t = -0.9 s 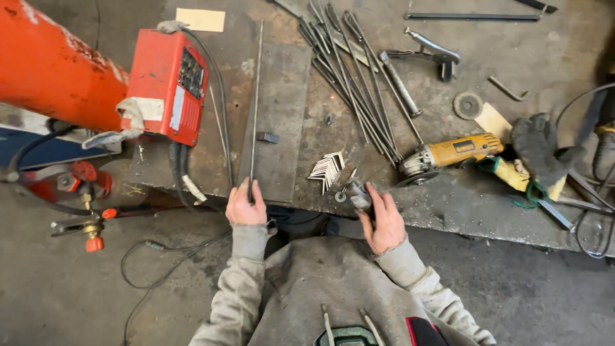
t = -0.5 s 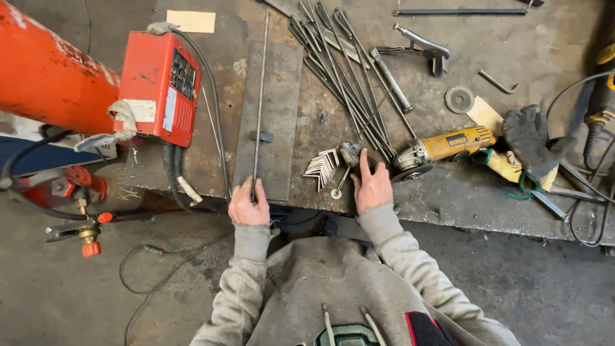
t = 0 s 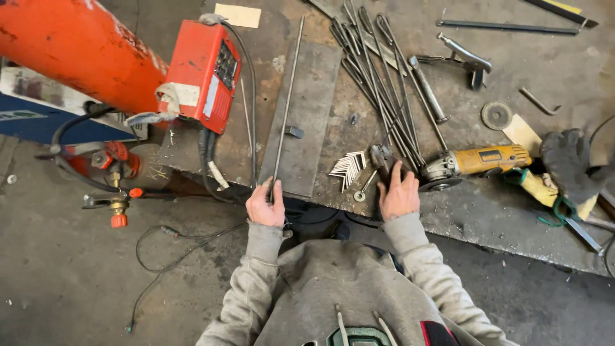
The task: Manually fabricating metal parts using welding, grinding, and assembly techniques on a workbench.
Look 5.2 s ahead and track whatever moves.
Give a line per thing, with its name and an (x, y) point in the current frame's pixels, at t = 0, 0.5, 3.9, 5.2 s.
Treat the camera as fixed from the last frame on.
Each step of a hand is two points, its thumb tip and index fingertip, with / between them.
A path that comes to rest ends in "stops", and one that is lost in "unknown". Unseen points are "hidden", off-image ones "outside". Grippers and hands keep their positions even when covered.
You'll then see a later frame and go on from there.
long thin steel rod: (287, 106) (274, 115) hidden hidden
left hand: (277, 182)/(271, 176) (275, 199)/(271, 188) unknown
right hand: (379, 185)/(400, 160) (364, 203)/(377, 178) (558, 301)/(587, 292) outside

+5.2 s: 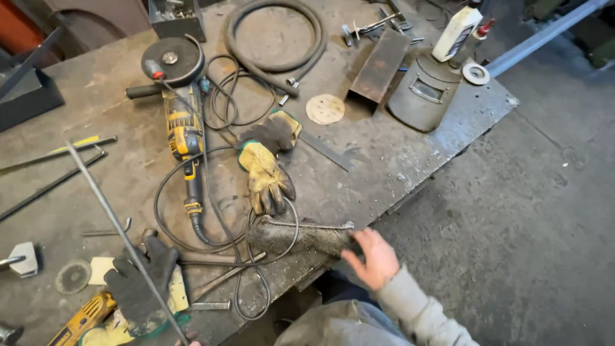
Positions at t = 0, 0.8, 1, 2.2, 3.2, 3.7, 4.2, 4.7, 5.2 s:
long thin steel rod: hidden hidden (153, 228) outside outside outside outside outside outside
grey furry duster: (300, 237) (286, 251) (277, 249) (322, 168) (322, 168) hidden hidden hidden hidden
black-palmed work glove: (144, 285) (144, 285) (144, 285) (144, 285) (49, 245) (118, 288) hidden hidden hidden
yellow work glove: (106, 334) (106, 334) (106, 334) (106, 334) (106, 334) (115, 331) (15, 310) hidden hidden
right hand: (344, 254)/(352, 233) (306, 253)/(317, 256) (296, 250)/(310, 262) (243, 273)/(236, 260) (106, 233)/(78, 230) (151, 322)/(125, 300) (34, 318)/(31, 300) outside outside

